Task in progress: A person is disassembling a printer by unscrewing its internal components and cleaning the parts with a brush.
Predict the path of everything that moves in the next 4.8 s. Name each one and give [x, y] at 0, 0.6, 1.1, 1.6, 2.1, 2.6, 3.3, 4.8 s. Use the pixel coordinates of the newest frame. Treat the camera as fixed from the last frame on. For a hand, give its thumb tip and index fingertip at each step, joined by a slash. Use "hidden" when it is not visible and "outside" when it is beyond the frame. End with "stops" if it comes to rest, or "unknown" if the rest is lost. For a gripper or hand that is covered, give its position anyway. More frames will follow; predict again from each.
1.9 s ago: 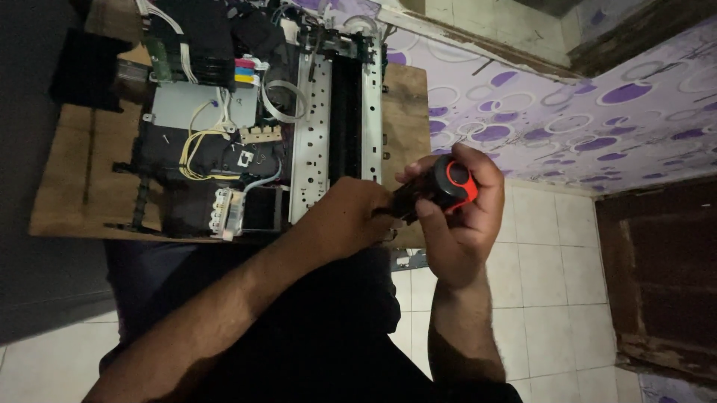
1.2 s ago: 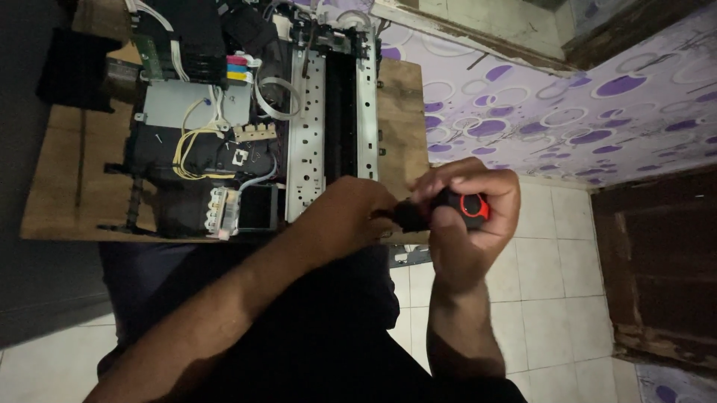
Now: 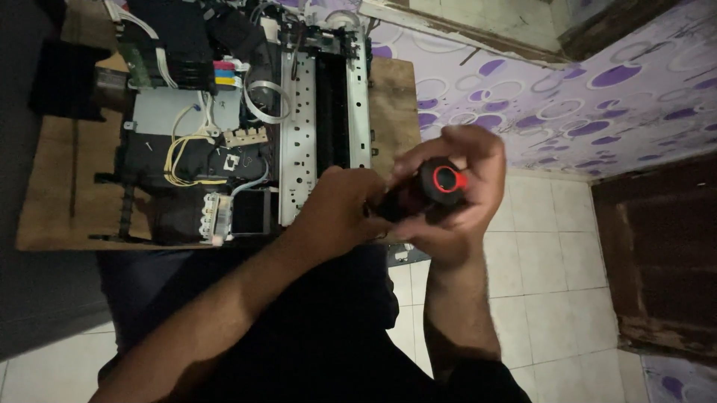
red and black screwdriver: [423, 190] [432, 194] [427, 195] [440, 197] [456, 208] [463, 203] [456, 206] [502, 231]
left hand: [385, 224]/[382, 207] [383, 226]/[383, 214] [381, 224]/[379, 216] [392, 224]/[388, 218] [417, 236]/[400, 215] [413, 227]/[402, 215] [378, 211]/[377, 214] [128, 142]/[124, 143]
right hand: [391, 234]/[455, 127] [392, 218]/[446, 137] [396, 228]/[446, 133] [409, 233]/[466, 132] [429, 221]/[488, 142] [431, 211]/[477, 150] [432, 203]/[465, 169] [542, 228]/[533, 220]

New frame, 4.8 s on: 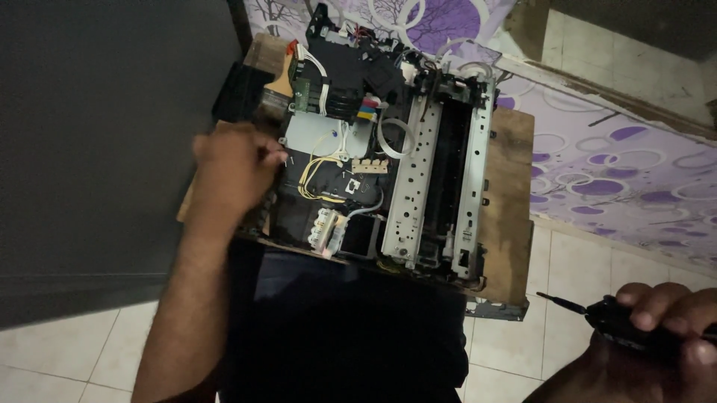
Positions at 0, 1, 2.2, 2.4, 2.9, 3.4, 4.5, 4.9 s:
red and black screwdriver: [639, 330] [569, 283] [656, 264] [649, 264] [592, 261] [569, 268] [569, 274] [606, 270]
left hand: [284, 156]/[279, 156] [438, 292]/[454, 272] [500, 289]/[522, 255] [439, 310]/[490, 242] [448, 302]/[482, 253] [449, 293]/[474, 252] [452, 302]/[471, 260] [452, 306]/[474, 258]
right hand: [699, 344]/[685, 330] [582, 306]/[603, 239] [568, 262]/[618, 230] [575, 265]/[618, 235] [531, 264]/[564, 238] [516, 270]/[541, 240] [528, 291]/[527, 252] [581, 300]/[631, 257]

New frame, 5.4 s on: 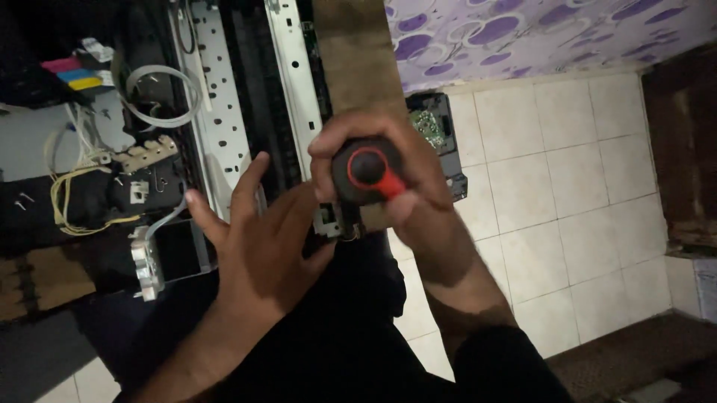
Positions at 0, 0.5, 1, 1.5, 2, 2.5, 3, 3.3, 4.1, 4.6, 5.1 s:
red and black screwdriver: [365, 174] [374, 197] [364, 197] [415, 187] [410, 185] [405, 183] [387, 195] [406, 178] [390, 172] [396, 174] [387, 180]
left hand: [324, 247]/[317, 190] [330, 244]/[317, 189] [336, 260]/[324, 197] [341, 222]/[349, 214] [342, 211]/[345, 189] [343, 209]/[352, 183] [339, 201]/[352, 168] [330, 206]/[347, 168] [335, 203]/[347, 174] [340, 204]/[353, 171] [324, 208]/[352, 187]
right hand: [393, 201]/[320, 146] [405, 204]/[310, 176] [384, 265]/[320, 192] [416, 280]/[356, 168] [362, 294]/[384, 151] [342, 267]/[379, 125] [327, 261]/[349, 109] [354, 216]/[351, 144] [320, 208]/[376, 92] [326, 198]/[361, 100] [316, 216]/[359, 126]

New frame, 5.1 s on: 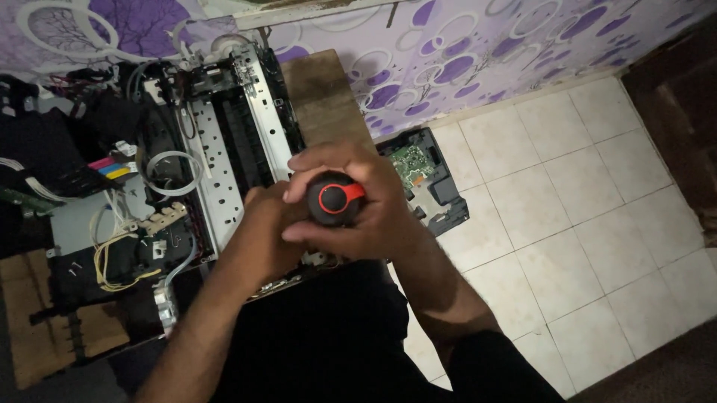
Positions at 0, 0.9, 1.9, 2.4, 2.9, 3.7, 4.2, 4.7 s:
red and black screwdriver: [333, 199] [345, 185] [359, 194] [359, 191] [379, 192] [406, 206] [400, 202] [397, 205]
left hand: [308, 238]/[328, 217] [320, 229]/[319, 218] [325, 224]/[322, 228] [329, 224]/[330, 220] [337, 240]/[329, 211] [17, 269]/[19, 256] [56, 261]/[59, 253] [64, 259]/[65, 246]
right hand: [286, 236]/[299, 163] [298, 222]/[328, 152] [324, 218]/[316, 168] [321, 213]/[313, 164] [335, 219]/[334, 158] [458, 222]/[425, 193] [443, 215]/[422, 159] [431, 216]/[417, 162]

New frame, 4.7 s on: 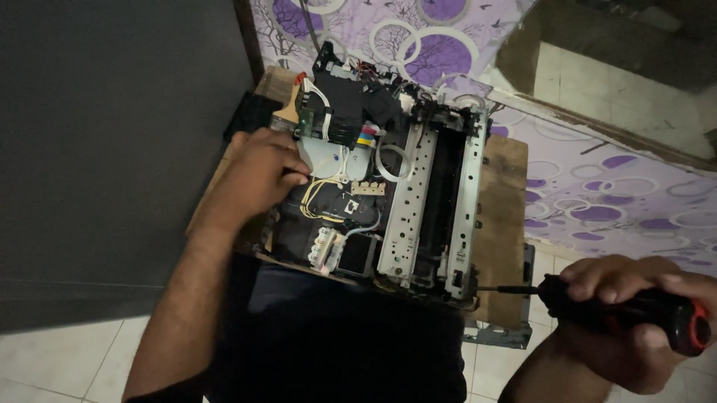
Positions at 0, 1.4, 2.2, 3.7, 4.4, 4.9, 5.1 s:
red and black screwdriver: [616, 307] [527, 270] [533, 278] [486, 283] [459, 291] [461, 291] [469, 276]
left hand: [303, 182]/[309, 175] [435, 300]/[448, 294] [425, 297]/[441, 256] [403, 290]/[407, 221] [412, 297]/[412, 222] [416, 281]/[405, 219] [417, 281]/[405, 220]
right hand: [644, 334]/[670, 287] [581, 262]/[533, 218] [547, 281]/[509, 252] [461, 289]/[446, 261] [437, 323]/[440, 273] [439, 307]/[460, 268] [453, 281]/[469, 251]

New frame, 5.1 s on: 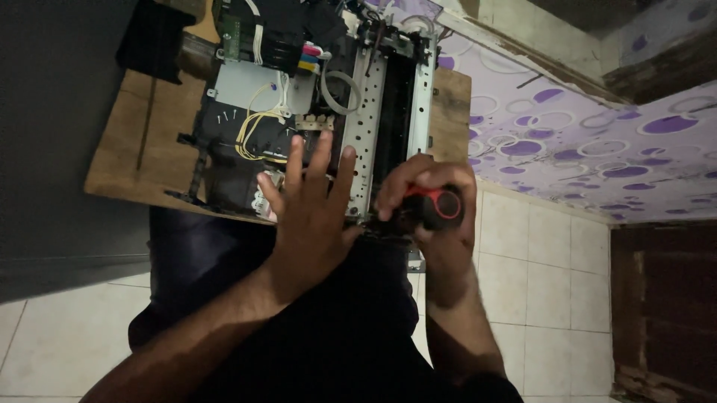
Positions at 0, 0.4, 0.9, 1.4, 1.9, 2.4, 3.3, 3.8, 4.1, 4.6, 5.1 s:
red and black screwdriver: [426, 209] [424, 236] [429, 221] [420, 226] [429, 237] [427, 225] [423, 219] [433, 221] [433, 216] [430, 223] [426, 222]
left hand: [362, 217]/[349, 151] [358, 223]/[349, 152] [360, 225]/[350, 152] [360, 231]/[366, 161] [369, 232]/[366, 231] [377, 234]/[365, 219] [378, 233]/[390, 206] [368, 234]/[402, 195] [373, 233]/[374, 212] [373, 238]/[392, 200] [361, 233]/[379, 207]
right hand: [409, 216]/[426, 182] [459, 246]/[400, 240] [431, 282]/[435, 193] [448, 182]/[398, 182] [416, 303]/[412, 180] [383, 278]/[425, 168] [372, 256]/[427, 175] [382, 234]/[438, 160] [379, 264]/[445, 155] [381, 255]/[444, 158] [383, 239]/[423, 170]

